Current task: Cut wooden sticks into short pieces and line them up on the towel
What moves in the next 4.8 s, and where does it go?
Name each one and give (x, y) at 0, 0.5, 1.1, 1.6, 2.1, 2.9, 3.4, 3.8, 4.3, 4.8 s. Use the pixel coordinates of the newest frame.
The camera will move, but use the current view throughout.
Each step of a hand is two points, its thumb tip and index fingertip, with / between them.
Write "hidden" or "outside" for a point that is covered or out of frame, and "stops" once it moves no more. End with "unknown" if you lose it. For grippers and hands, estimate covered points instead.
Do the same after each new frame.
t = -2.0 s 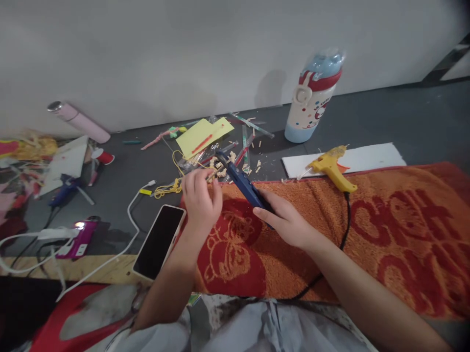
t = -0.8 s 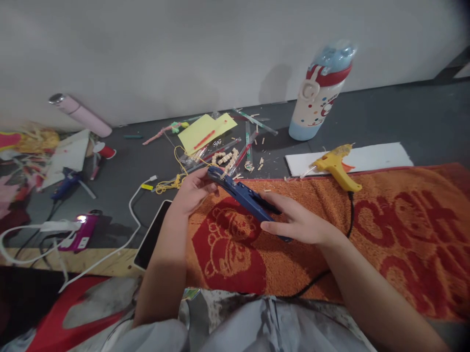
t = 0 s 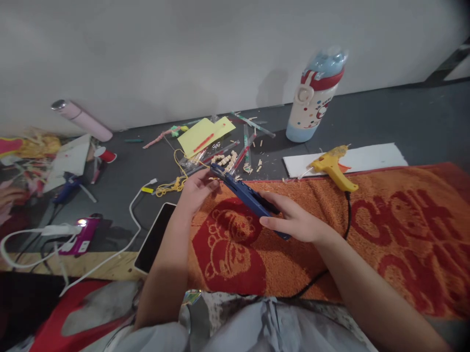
blue cutting pliers: (246, 195) (258, 187) (267, 180) (285, 176) (273, 191) (260, 196) (261, 189) (261, 188) (266, 190) (265, 191)
thin wooden stick: (211, 177) (209, 176) (231, 189) (235, 195) (236, 181) (232, 181) (232, 179) (233, 178) (236, 182) (235, 181)
left hand: (222, 182)/(220, 177) (217, 173)/(214, 174) (240, 186)/(224, 200) (247, 193)/(232, 204) (233, 186)/(236, 187) (229, 193)/(234, 187) (231, 186)/(234, 182) (230, 187)/(235, 187) (235, 185)/(242, 193) (241, 184)/(239, 196)
right hand: (257, 219)/(249, 201) (265, 205)/(253, 193) (272, 203)/(260, 191) (294, 196)/(281, 194) (282, 216)/(272, 191) (275, 224)/(266, 198) (277, 214)/(267, 195) (279, 212)/(269, 197) (284, 215)/(271, 193) (282, 216)/(271, 196)

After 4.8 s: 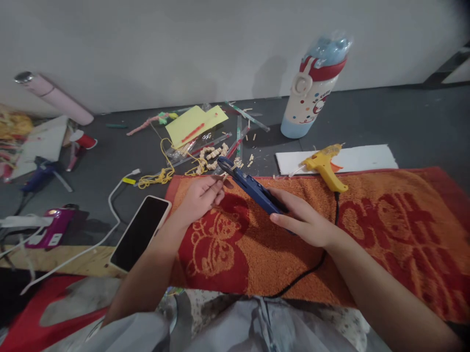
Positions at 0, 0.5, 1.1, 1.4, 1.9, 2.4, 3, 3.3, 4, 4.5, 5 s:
left hand: (226, 180)/(224, 193) (226, 179)/(219, 197) (227, 180)/(223, 193) (227, 180)/(228, 190) (226, 182)/(230, 186) (225, 182)/(229, 186) (222, 181)/(229, 187) (220, 181)/(225, 188) (220, 180)/(221, 196) (219, 182)/(216, 197) (218, 183)/(214, 196)
right hand: (268, 216)/(259, 194) (268, 214)/(258, 196) (268, 215)/(259, 196) (268, 215)/(259, 197) (269, 216)/(259, 194) (269, 215)/(259, 194) (267, 214)/(257, 195) (267, 217)/(257, 193) (266, 211)/(256, 193) (266, 211)/(256, 199) (266, 212)/(257, 205)

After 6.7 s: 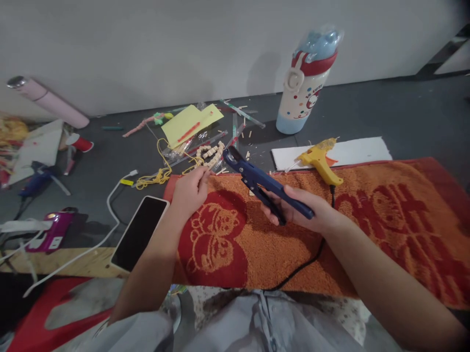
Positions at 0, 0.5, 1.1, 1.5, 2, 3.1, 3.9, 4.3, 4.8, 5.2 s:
blue cutting pliers: (261, 182) (277, 169) (254, 194) (251, 197) (269, 179) (279, 167) stops
thin wooden stick: (209, 169) (216, 173) (194, 167) (223, 177) (227, 161) (243, 180) (243, 185) (245, 182) (241, 177) (245, 184)
left hand: (209, 174)/(212, 177) (215, 178)/(215, 180) (201, 167)/(202, 167) (229, 181)/(234, 173) (233, 166)/(233, 163) (247, 182)/(249, 184) (245, 186)/(249, 189) (248, 183)/(250, 189) (243, 181)/(246, 180) (246, 185)/(247, 190)
right hand: (281, 186)/(262, 205) (302, 163)/(265, 193) (262, 214)/(272, 213) (259, 221)/(266, 201) (272, 195)/(274, 192) (282, 181)/(278, 184) stops

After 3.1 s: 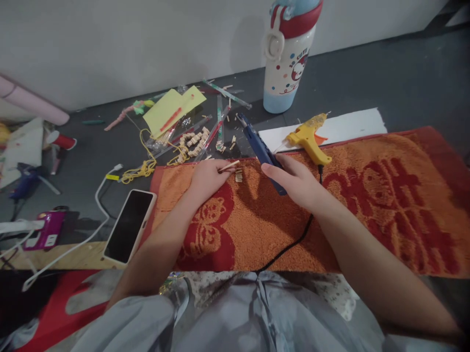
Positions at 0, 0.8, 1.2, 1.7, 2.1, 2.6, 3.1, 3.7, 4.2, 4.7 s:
thin wooden stick: (228, 167) (228, 172) (229, 169) (225, 164) (229, 171) (230, 175) (234, 187) (233, 185) (234, 183) (235, 182)
left hand: (232, 169)/(235, 171) (230, 173)/(235, 175) (232, 170)/(236, 176) (226, 168)/(231, 167) (230, 172)/(232, 177) (226, 175)/(225, 180) (233, 188)/(229, 191) (231, 185)/(231, 187) (233, 183)/(233, 183) (234, 183)/(234, 183)

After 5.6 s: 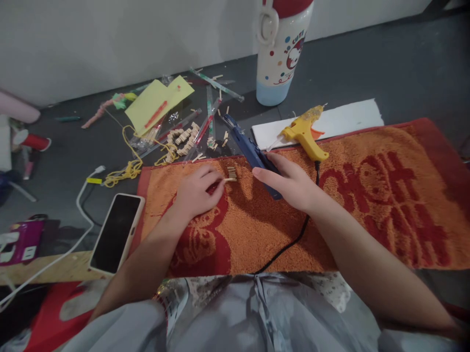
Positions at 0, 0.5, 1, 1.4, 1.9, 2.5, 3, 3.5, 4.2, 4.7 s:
blue cutting pliers: (250, 152) (248, 150) (243, 155) (246, 151) (244, 152) (245, 152) (246, 151) (246, 151) (246, 152) (238, 162)
thin wooden stick: (227, 180) (223, 174) (222, 174) (220, 168) (221, 171) (221, 170) (224, 168) (224, 168) (223, 166) (187, 141)
left hand: (224, 181)/(223, 181) (222, 178)/(221, 180) (222, 178)/(222, 179) (220, 170)/(221, 171) (222, 174)/(223, 174) (221, 172)/(222, 173) (222, 169)/(226, 167) (223, 170)/(226, 170) (224, 167)/(225, 169) (187, 142)/(192, 148)
right hand: (252, 169)/(253, 169) (258, 159)/(248, 174) (254, 161)/(239, 175) (257, 159)/(241, 172) (255, 159)/(242, 173) (256, 159)/(241, 172) (258, 158)/(241, 169) (258, 158)/(242, 169) (257, 159)/(243, 173) (246, 191)/(239, 166)

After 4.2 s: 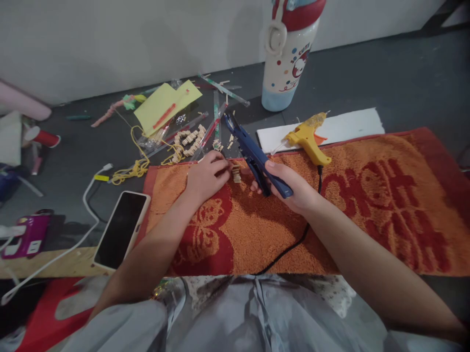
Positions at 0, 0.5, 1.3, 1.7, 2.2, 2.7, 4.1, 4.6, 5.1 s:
blue cutting pliers: (253, 154) (245, 163) (228, 173) (228, 171) (227, 170) (227, 169) (222, 159) (222, 161) (229, 155)
thin wooden stick: (228, 167) (197, 142) (192, 155) (192, 154) (191, 154) (191, 154) (174, 150) (171, 153) hidden
left hand: (229, 168)/(230, 170) (197, 143)/(200, 149) (197, 159)/(201, 164) (196, 156)/(198, 164) (196, 155)/(196, 165) (196, 155)/(195, 165) (245, 182)/(236, 168) (245, 185)/(238, 169) (218, 175)/(215, 166)
right hand: (264, 160)/(249, 174) (252, 191)/(245, 168) (243, 206)/(235, 174) (244, 202)/(236, 175) (244, 201)/(235, 176) (244, 197)/(235, 175) (237, 194)/(228, 171) (236, 199)/(227, 186) (242, 187)/(237, 170)

